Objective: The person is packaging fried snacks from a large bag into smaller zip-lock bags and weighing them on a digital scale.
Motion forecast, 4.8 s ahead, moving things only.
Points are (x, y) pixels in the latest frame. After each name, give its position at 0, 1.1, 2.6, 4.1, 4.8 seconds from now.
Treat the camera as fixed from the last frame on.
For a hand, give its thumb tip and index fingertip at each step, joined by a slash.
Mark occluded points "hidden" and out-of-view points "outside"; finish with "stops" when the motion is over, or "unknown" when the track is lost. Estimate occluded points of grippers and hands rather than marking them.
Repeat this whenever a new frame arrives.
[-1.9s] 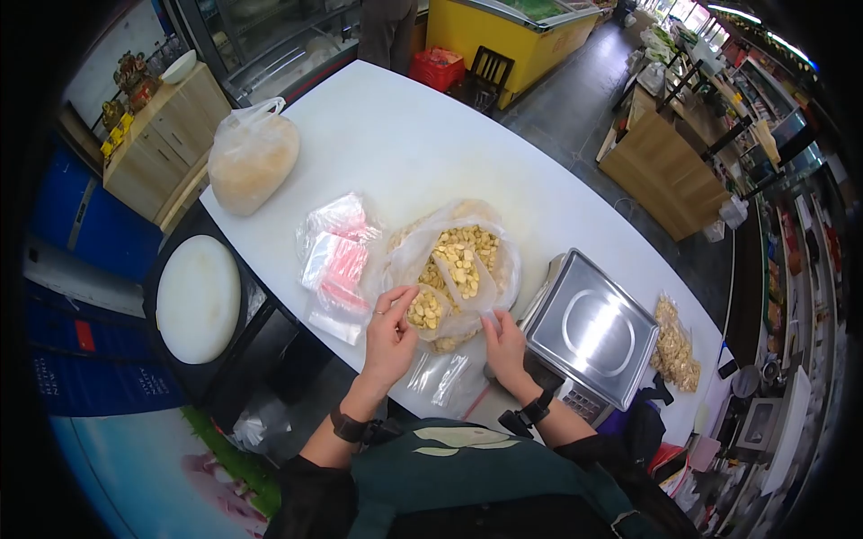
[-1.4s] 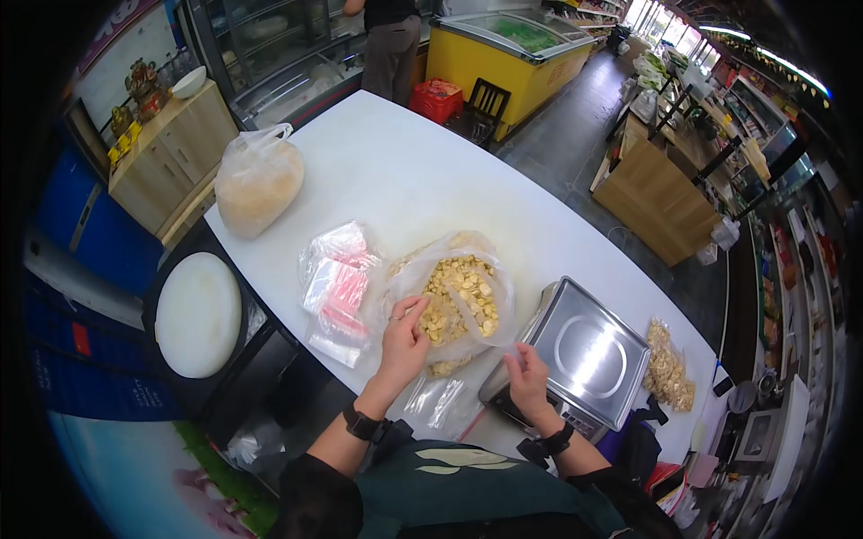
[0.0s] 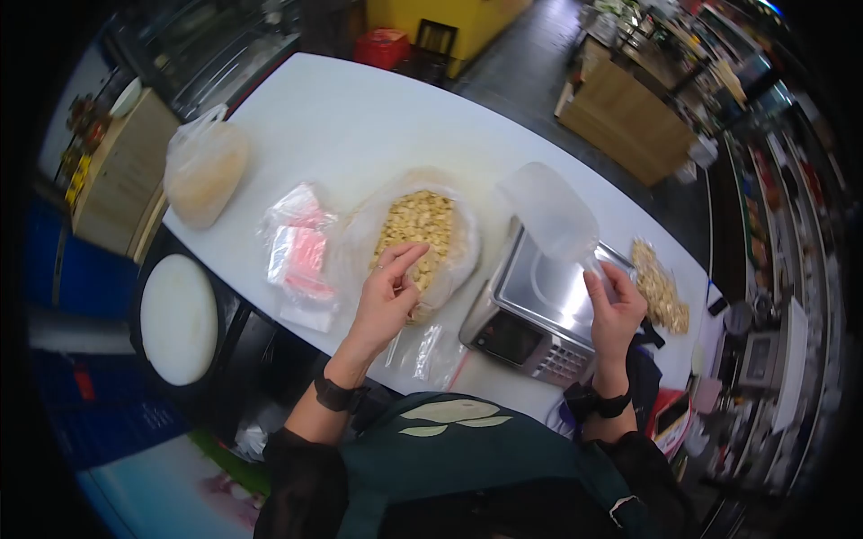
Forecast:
translucent plastic scoop: (550, 213) (634, 264) (427, 239) stops
small zip-lock bag of snacks: (415, 280) (547, 275) stops
small clear zip-lock bag: (426, 353) (426, 353) (412, 358) (416, 369) (423, 383)
left hand: (416, 291)/(427, 247) (381, 333)/(374, 298) (405, 366)/(403, 349) (402, 354)/(404, 340) (397, 355)/(396, 364)
right hand: (589, 276)/(598, 265) (643, 324)/(648, 316) (429, 366)/(425, 354) (422, 350)/(424, 344) (449, 372)/(455, 371)

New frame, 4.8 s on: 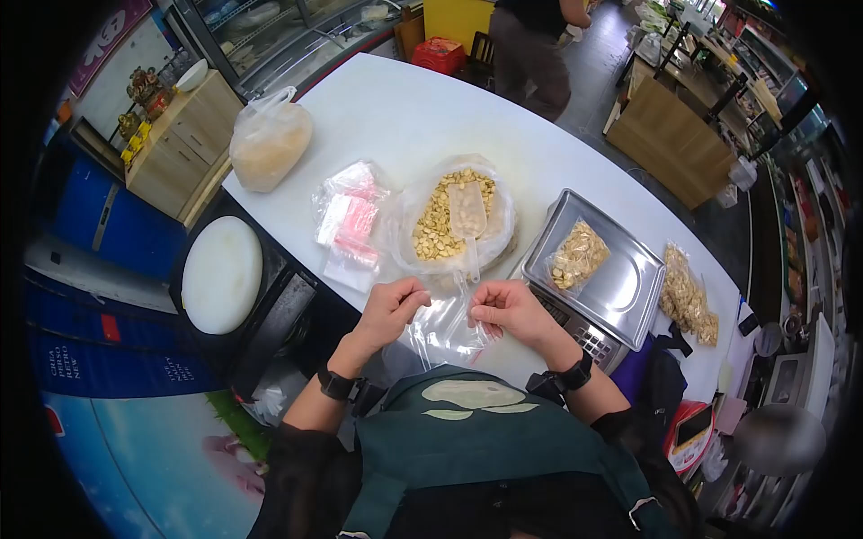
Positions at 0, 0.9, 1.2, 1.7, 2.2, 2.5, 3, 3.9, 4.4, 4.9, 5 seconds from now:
small clear zip-lock bag: (446, 325) (460, 328) (460, 321) (465, 325) (472, 325) (471, 326) (460, 327) (436, 325) (470, 334) (510, 310) (518, 308)
left hand: (427, 293)/(424, 304) (457, 295)/(451, 293) (433, 301)/(435, 297) (438, 309)/(448, 301) (442, 323)/(465, 314) (439, 328)/(465, 315) (435, 322)/(457, 298) (415, 325)/(436, 304) (461, 314)/(472, 315) (544, 268)/(530, 270) (545, 266)/(532, 269)
right hand: (472, 313)/(478, 314) (460, 305)/(471, 312) (478, 296)/(487, 295) (481, 301)/(477, 294) (485, 296)/(485, 288) (480, 299)/(482, 295) (472, 315)/(477, 308) (583, 290)/(580, 294) (586, 291)/(589, 291) (574, 288)/(577, 287) (573, 288)/(576, 288)

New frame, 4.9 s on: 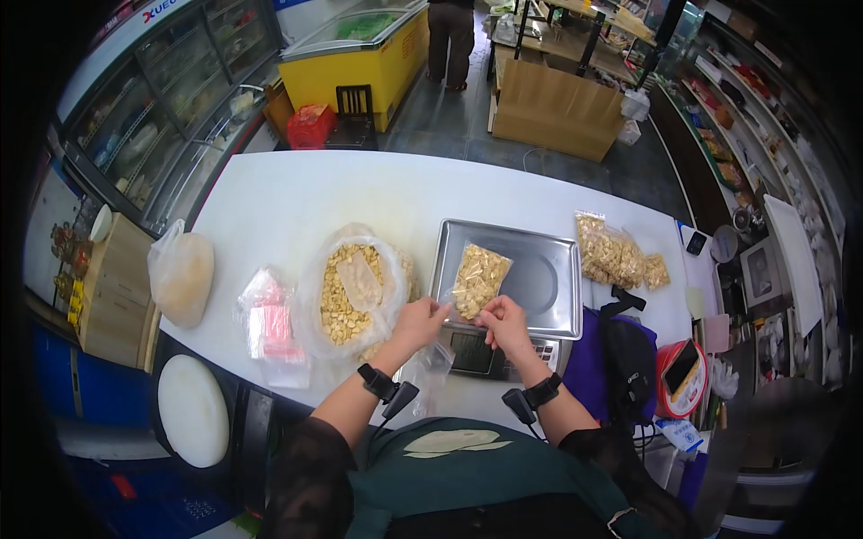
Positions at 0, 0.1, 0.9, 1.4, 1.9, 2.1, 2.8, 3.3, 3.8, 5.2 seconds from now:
small zip-lock bag of snacks: (479, 282) (478, 281) (485, 293) (485, 288) (477, 293) (477, 299) (476, 312) stops
small clear zip-lock bag: (431, 358) (441, 352) (468, 345) (455, 335) (441, 341) (446, 344) (450, 358) (455, 356) (454, 358) (445, 358)
left hand: (445, 308)/(435, 314) (449, 303)/(440, 310) (458, 279)/(463, 290) (468, 279)/(468, 271) (461, 275)/(464, 281) (455, 278)/(461, 281) (457, 292)/(460, 293) (460, 291)/(463, 294) (458, 291)/(460, 297) (460, 298)/(457, 302)
right hand: (483, 313)/(486, 311) (482, 314)/(485, 312) (502, 288)/(503, 279) (508, 273)/(504, 275) (493, 280)/(491, 279) (492, 285)/(491, 286) (470, 300)/(475, 295) (465, 296)/(472, 292) (465, 293)/(470, 292) (478, 315)/(486, 313)

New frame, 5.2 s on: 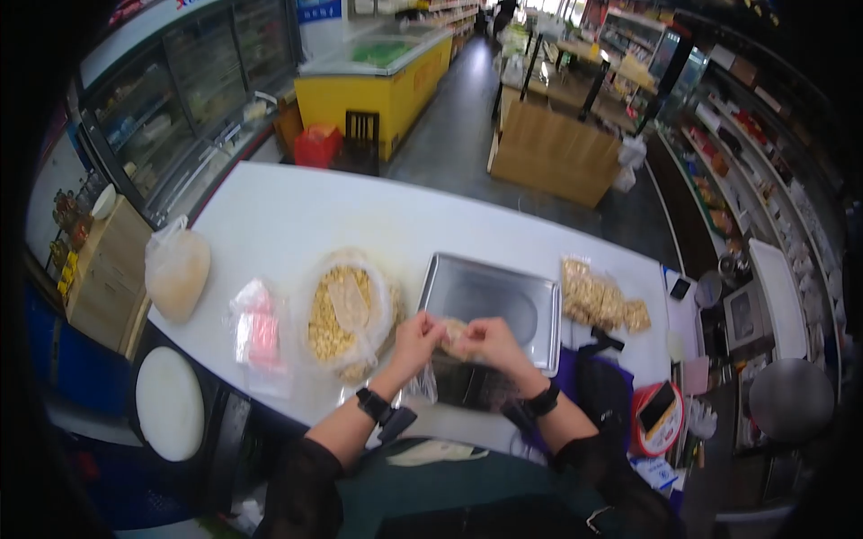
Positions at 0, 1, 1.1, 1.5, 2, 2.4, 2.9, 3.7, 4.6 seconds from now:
small zip-lock bag of snacks: (456, 338) (460, 340) (463, 341) (467, 340) (471, 335) (467, 336) (469, 338) (470, 338) (502, 320)
small clear zip-lock bag: (423, 381) (436, 383) (441, 382) (443, 383) (448, 379) (448, 387) (447, 389) (440, 390) (415, 386)
left hand: (442, 326)/(439, 330) (446, 325)/(448, 331) (447, 325)/(450, 332) (450, 321)/(451, 329) (451, 318)/(454, 325) (455, 324)/(457, 329) (453, 327)/(456, 333) (452, 328)/(454, 334) (425, 319)/(425, 309)
right hand: (458, 344)/(466, 342) (471, 348)/(477, 350) (476, 349)/(481, 352) (485, 350)/(488, 352) (499, 342)/(501, 345) (477, 338)/(483, 338) (493, 348)/(499, 350) (491, 348)/(501, 350) (516, 315)/(513, 302)

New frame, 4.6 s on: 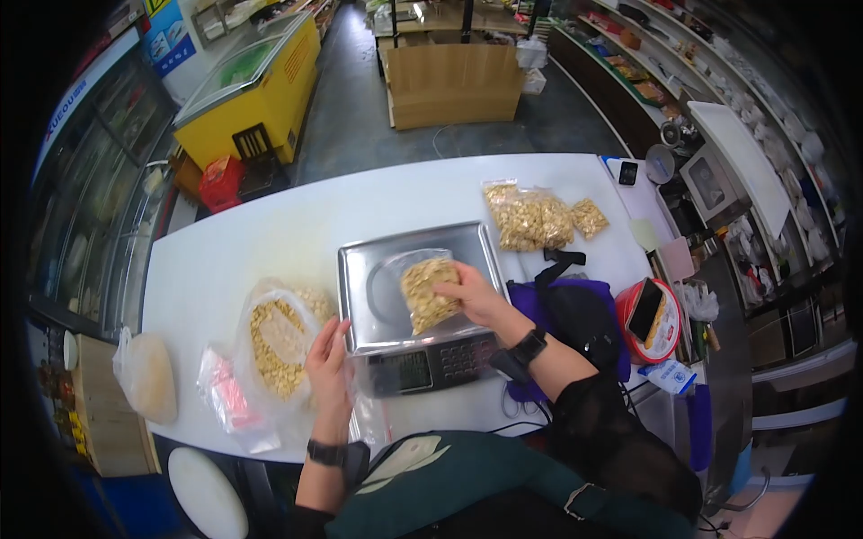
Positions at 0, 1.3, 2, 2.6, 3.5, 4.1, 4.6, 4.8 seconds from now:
translucent plastic scoop: (283, 336) (283, 336) (283, 336) (283, 336) (279, 326) (274, 349) stops
small zip-lock bag of snacks: (429, 292) (518, 216) stops
small clear zip-lock bag: (361, 404) (333, 433) (299, 461) (302, 448) (288, 413) (272, 423) (270, 419) (272, 414)
left hand: (339, 334)/(339, 321) (315, 401)/(303, 390) (277, 444)/(265, 438) (281, 443)/(278, 430) (271, 405)/(253, 375) (261, 406)/(246, 373) (261, 411)/(245, 378) (262, 413)/(244, 385)
right hand: (436, 286)/(429, 271) (338, 409)/(334, 400) (298, 452)/(303, 445) (288, 431)/(295, 427) (298, 327)/(301, 321) (293, 357)/(300, 351) (292, 363)/(298, 360) (295, 364)/(300, 361)

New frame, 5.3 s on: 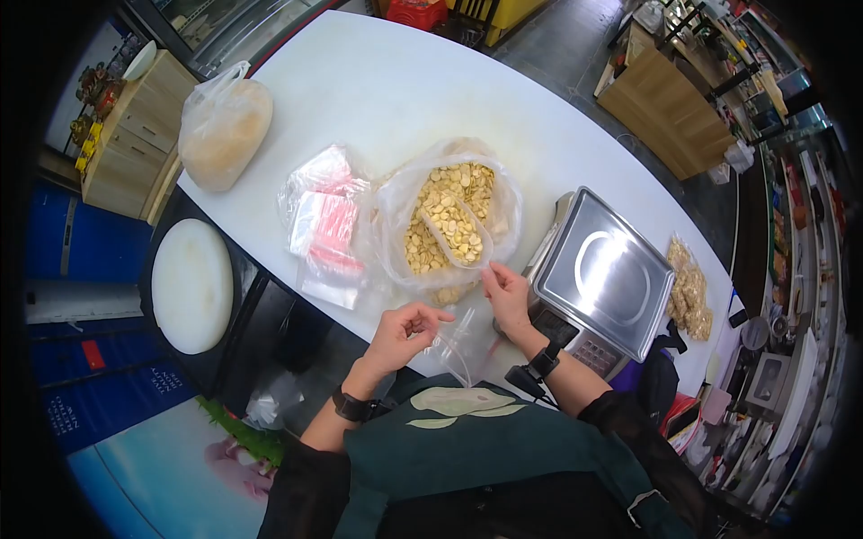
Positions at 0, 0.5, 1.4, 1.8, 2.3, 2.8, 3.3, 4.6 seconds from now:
translucent plastic scoop: (457, 233) (459, 240) (495, 310) (495, 312) (482, 316) (499, 254) (454, 248) (494, 324)
small clear zip-lock bag: (452, 348) (434, 336) (449, 337) (457, 349) (452, 343) (451, 315) (442, 317) (451, 334)
left hand: (434, 331)/(432, 328) (413, 330)/(424, 332) (437, 310)/(441, 276) (444, 317)/(449, 278) (439, 318)/(440, 276) (436, 330)/(445, 289) (426, 331)/(442, 293) (439, 326)/(447, 286)
right hand: (482, 272)/(482, 265) (490, 279)/(486, 273) (548, 348)/(541, 333) (538, 352)/(538, 336) (540, 359)/(537, 332) (546, 297)/(549, 273) (474, 280)/(480, 260) (550, 364)/(548, 340)

